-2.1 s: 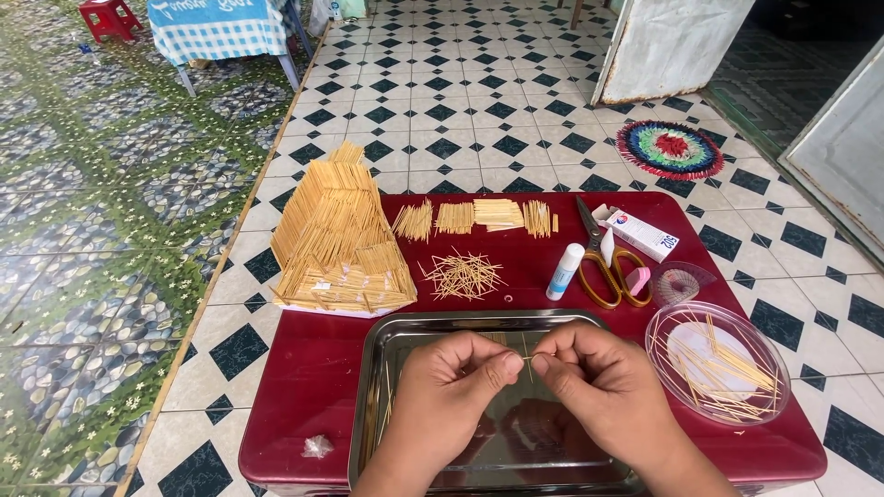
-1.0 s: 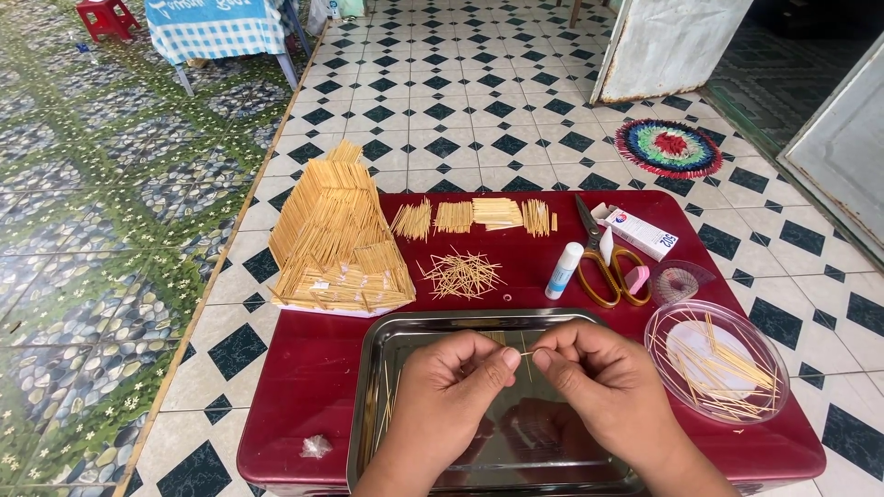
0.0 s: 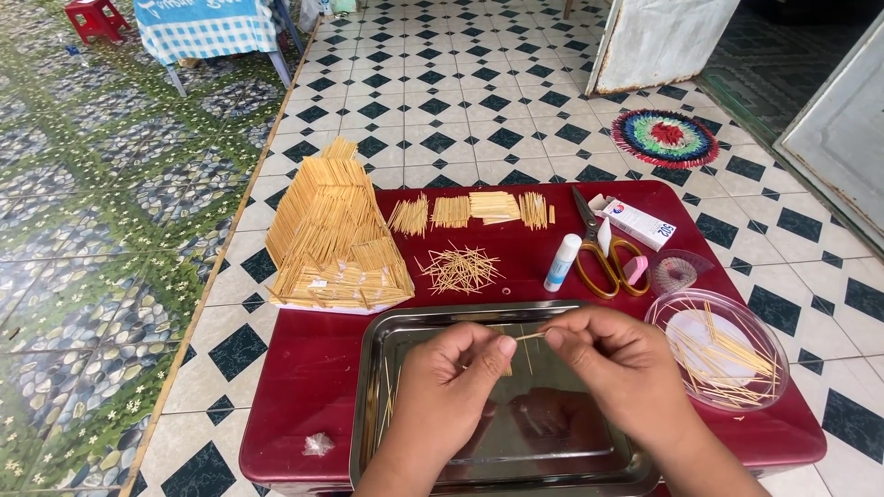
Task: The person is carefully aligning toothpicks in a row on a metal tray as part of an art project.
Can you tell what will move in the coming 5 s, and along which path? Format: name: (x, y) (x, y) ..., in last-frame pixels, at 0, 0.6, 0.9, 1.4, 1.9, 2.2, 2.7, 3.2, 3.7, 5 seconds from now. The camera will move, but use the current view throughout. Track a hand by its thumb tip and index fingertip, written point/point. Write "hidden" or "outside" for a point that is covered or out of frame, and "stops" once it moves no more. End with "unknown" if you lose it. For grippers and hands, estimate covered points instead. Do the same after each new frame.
wooden toothpick: (526, 337) (507, 325) (508, 324) (510, 336) (507, 348) stops
left hand: (511, 344)/(513, 358) (479, 332)/(484, 333) (486, 339)/(490, 342) (489, 341)/(492, 346) (490, 362)/(500, 344) (487, 383)/(503, 341) (491, 389)/(506, 338) stops
right hand: (551, 335)/(540, 334) (540, 337)/(536, 324) (533, 337)/(529, 328) (522, 356)/(521, 346) (521, 369)/(519, 354) (520, 371)/(515, 353) (519, 372)/(518, 357) (518, 372)/(516, 357) (517, 371)/(522, 364) (526, 374)/(517, 367)

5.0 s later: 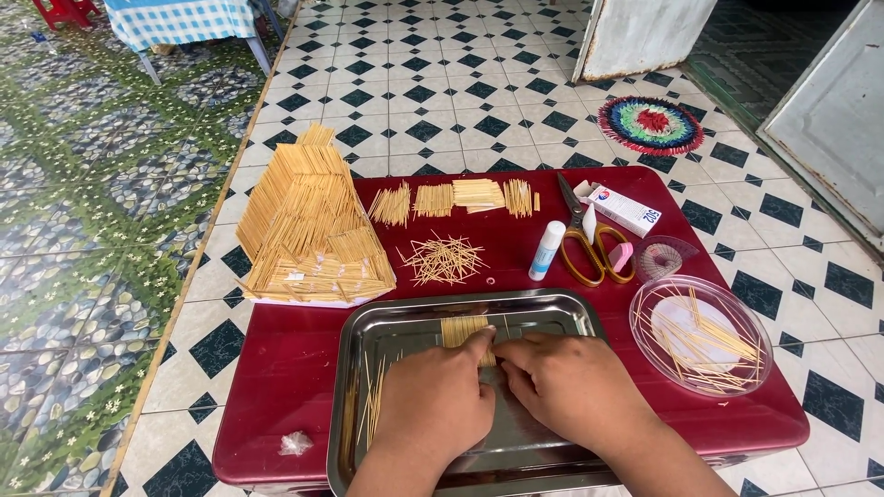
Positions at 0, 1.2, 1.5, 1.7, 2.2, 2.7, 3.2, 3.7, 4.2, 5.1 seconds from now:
left hand: (474, 386)/(489, 330) (473, 390)/(484, 350) (473, 391)/(487, 345) (473, 391)/(483, 364) (472, 398)/(487, 380) (470, 396)/(486, 387) (468, 398)/(490, 375) stops
right hand: (510, 365)/(501, 359) (521, 366)/(496, 343) (513, 353)/(486, 314) (507, 347)/(486, 313) (503, 346)/(487, 312) (506, 350)/(484, 323) (511, 345)/(487, 311) (508, 346)/(493, 312) (511, 352)/(493, 317) (510, 355)/(499, 324)

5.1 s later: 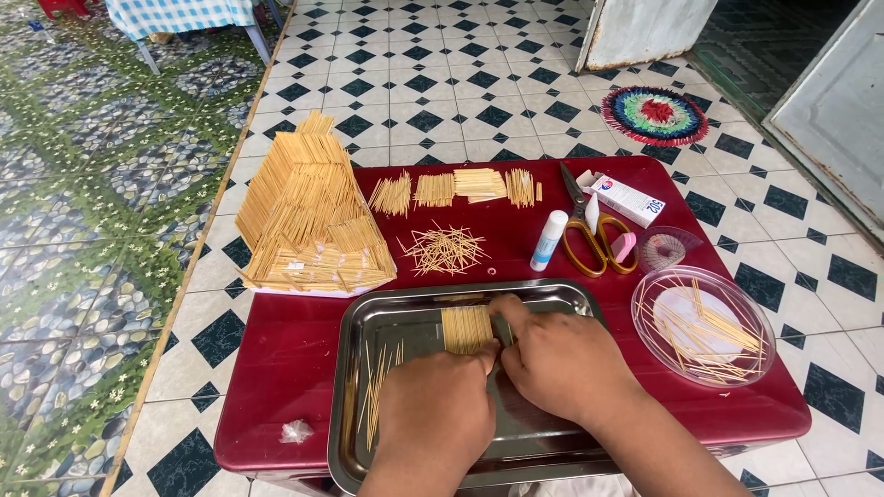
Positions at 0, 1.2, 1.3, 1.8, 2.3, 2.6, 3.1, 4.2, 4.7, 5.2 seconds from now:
left hand: (471, 385)/(492, 365) (470, 389)/(490, 375) (472, 389)/(487, 385) (471, 389)/(488, 383) (471, 389)/(493, 379) (471, 389)/(486, 389) (471, 388)/(487, 382) stops

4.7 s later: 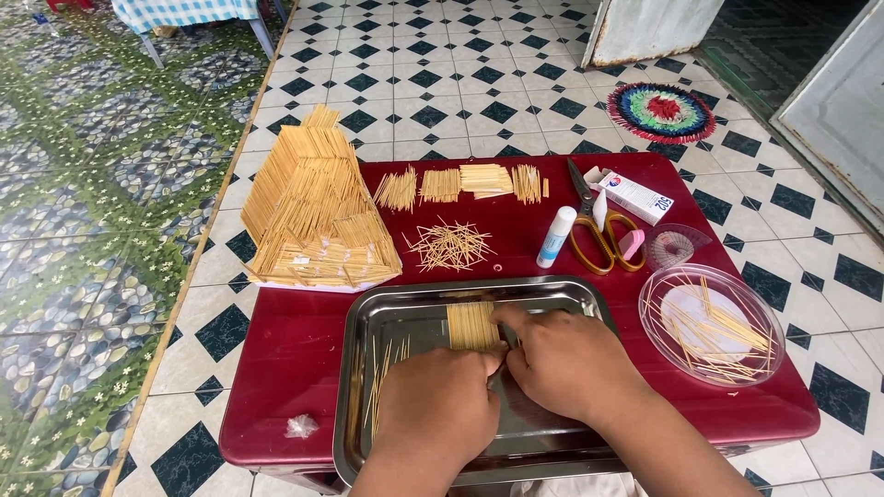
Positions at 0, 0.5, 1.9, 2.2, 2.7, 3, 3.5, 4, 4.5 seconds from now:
right hand: (515, 347)/(501, 313) (522, 352)/(506, 323) (518, 343)/(502, 309) (515, 339)/(499, 302) (514, 339)/(498, 304) (515, 344)/(501, 310) (522, 354)/(505, 331) (520, 350)/(505, 320) (517, 343)/(502, 307)

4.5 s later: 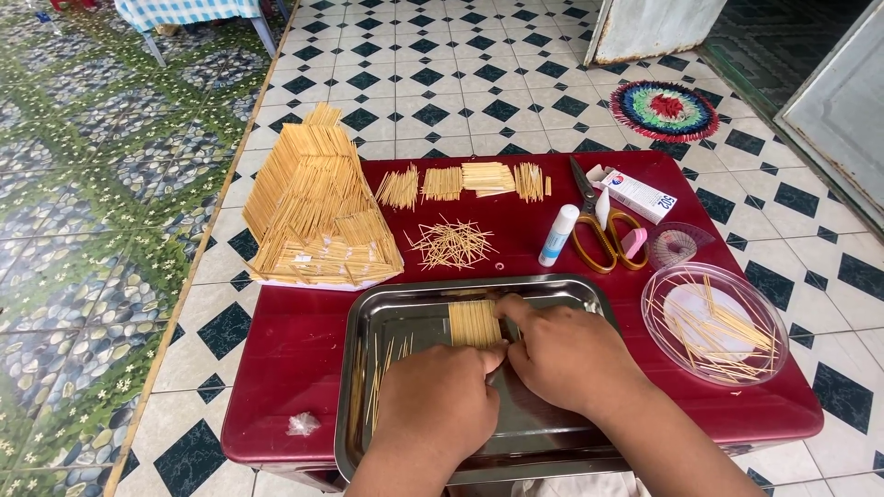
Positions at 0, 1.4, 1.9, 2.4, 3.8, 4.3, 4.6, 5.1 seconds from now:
wooden toothpick: hidden hidden hidden hidden (499, 330) (499, 340) (494, 347) (485, 326)
left hand: (479, 387)/(503, 371) (458, 365)/(477, 336) (359, 339)/(374, 338) (375, 426)/(355, 401) (489, 359)/(499, 358) (501, 353)/(503, 363) (495, 349)/(502, 352) (480, 327)/(484, 341)
right hand: (519, 342)/(504, 306) (518, 346)/(497, 302) (547, 320)/(530, 291) (556, 322)/(535, 302) (513, 341)/(497, 316) (501, 384)/(496, 304) (497, 391)/(491, 304) (507, 365)/(496, 324)

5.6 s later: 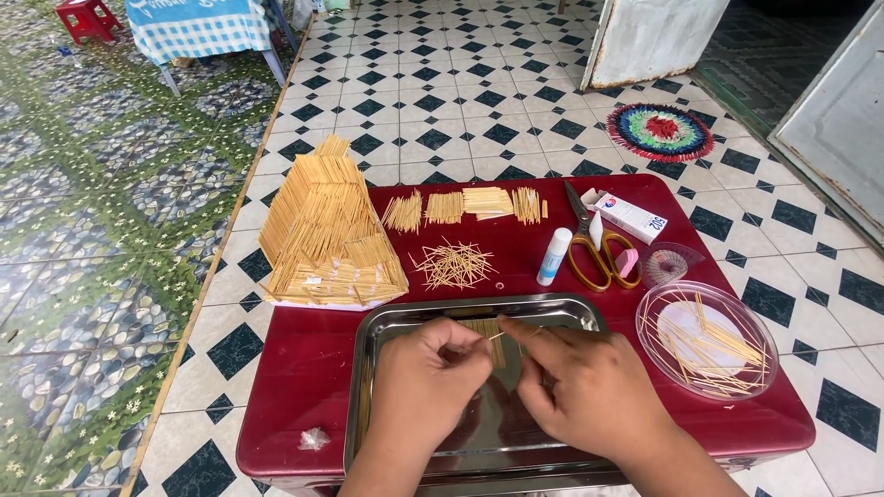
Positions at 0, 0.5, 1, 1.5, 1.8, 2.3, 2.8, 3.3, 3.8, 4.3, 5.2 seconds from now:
wooden toothpick: (489, 340) (494, 349) (493, 344) (494, 358) (495, 343) (501, 354) (511, 359) (507, 351) (510, 338) (503, 321) (501, 328)
left hand: (485, 350)/(488, 354) (492, 359)/(495, 362) (491, 367)/(495, 369) (485, 358)/(489, 363) (487, 360)/(496, 362) (495, 363)/(493, 371) (513, 366)/(509, 379) (499, 362)/(497, 373) (494, 350)/(495, 357) (466, 343)/(480, 338) (475, 353)/(487, 348)
right hand: (527, 365)/(496, 321) (527, 363)/(499, 325) (519, 364)/(495, 316) (516, 371)/(501, 357) (523, 355)/(506, 320) (514, 359)/(502, 333) (513, 345)/(515, 362) (521, 337)/(524, 353) (532, 330)/(532, 344) (534, 330)/(532, 322) (518, 344)/(521, 337)

